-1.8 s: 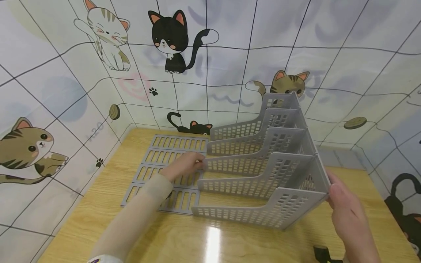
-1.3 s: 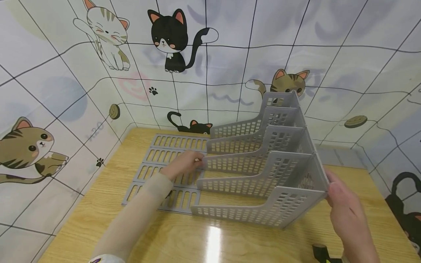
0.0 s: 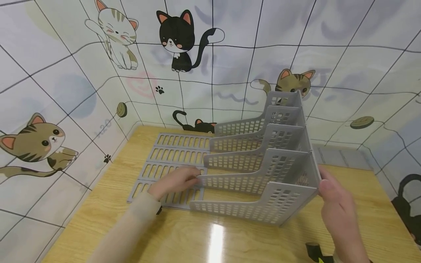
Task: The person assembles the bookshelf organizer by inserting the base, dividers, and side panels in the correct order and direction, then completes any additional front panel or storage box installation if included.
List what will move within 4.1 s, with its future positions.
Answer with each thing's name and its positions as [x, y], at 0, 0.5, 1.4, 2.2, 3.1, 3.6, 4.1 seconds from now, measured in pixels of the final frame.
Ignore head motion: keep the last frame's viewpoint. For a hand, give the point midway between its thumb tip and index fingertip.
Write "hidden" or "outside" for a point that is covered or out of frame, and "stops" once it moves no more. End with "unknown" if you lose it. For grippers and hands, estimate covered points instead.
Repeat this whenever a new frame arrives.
left hand: [199, 182] [207, 150] [212, 145] [208, 142] [211, 131] [213, 133] [215, 132]

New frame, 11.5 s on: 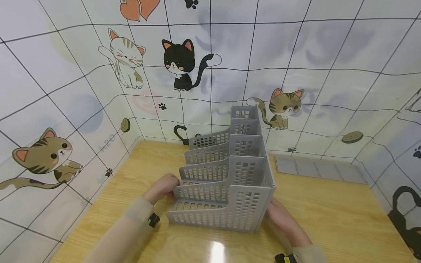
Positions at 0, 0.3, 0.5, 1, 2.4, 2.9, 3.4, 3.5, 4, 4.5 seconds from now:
gray slotted panel: [201, 191] [201, 191] [200, 192] [202, 190] [190, 150] [192, 151] [190, 152] [191, 152] [194, 153] [194, 153]
left hand: [182, 188] [182, 187] [183, 185] [184, 186] [194, 136] [198, 135] [193, 140] [193, 142] [192, 147] [192, 147]
right hand: [262, 191] [266, 180] [275, 165] [280, 158] [288, 203] [281, 209] [279, 208] [279, 208] [293, 188] [298, 177]

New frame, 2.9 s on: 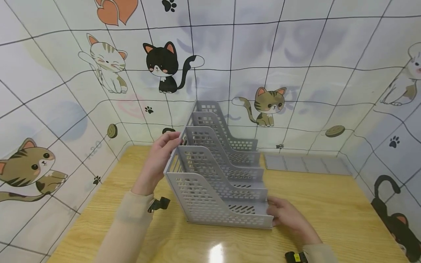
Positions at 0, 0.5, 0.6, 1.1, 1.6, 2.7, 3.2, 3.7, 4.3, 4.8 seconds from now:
gray slotted panel: [179, 153] [177, 155] [178, 155] [180, 155] [180, 155] [180, 155] [180, 156] [180, 155] [180, 156] [181, 164]
long gray solid front panel: [307, 164] [307, 164] [307, 164] [307, 164] [306, 163] [302, 181] [304, 185] [305, 186] [300, 185] [289, 181]
left hand: [184, 137] [178, 143] [178, 144] [177, 149] [178, 149] [179, 149] [178, 150] [178, 150] [179, 148] [181, 155]
right hand: [269, 205] [267, 204] [268, 204] [281, 184] [286, 173] [304, 193] [314, 199] [318, 201] [314, 187] [302, 181]

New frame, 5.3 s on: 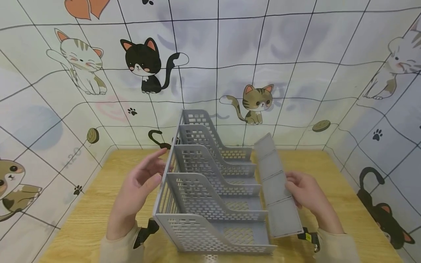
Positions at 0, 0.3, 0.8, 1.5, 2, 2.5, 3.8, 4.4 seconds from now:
left hand: [166, 162] [169, 154] stops
right hand: [287, 179] [286, 179] [289, 182] [290, 182] [284, 178] [282, 175] [292, 170] [288, 169]

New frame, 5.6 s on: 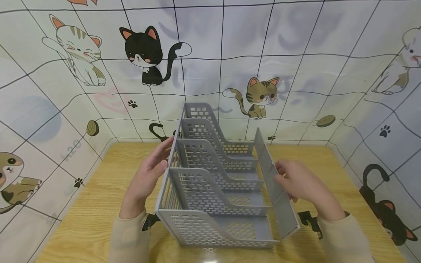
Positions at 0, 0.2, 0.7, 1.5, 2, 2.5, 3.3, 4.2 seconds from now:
right hand: [277, 174] [277, 175] [273, 180] [273, 177] [272, 180] [274, 181] [268, 178] [276, 190]

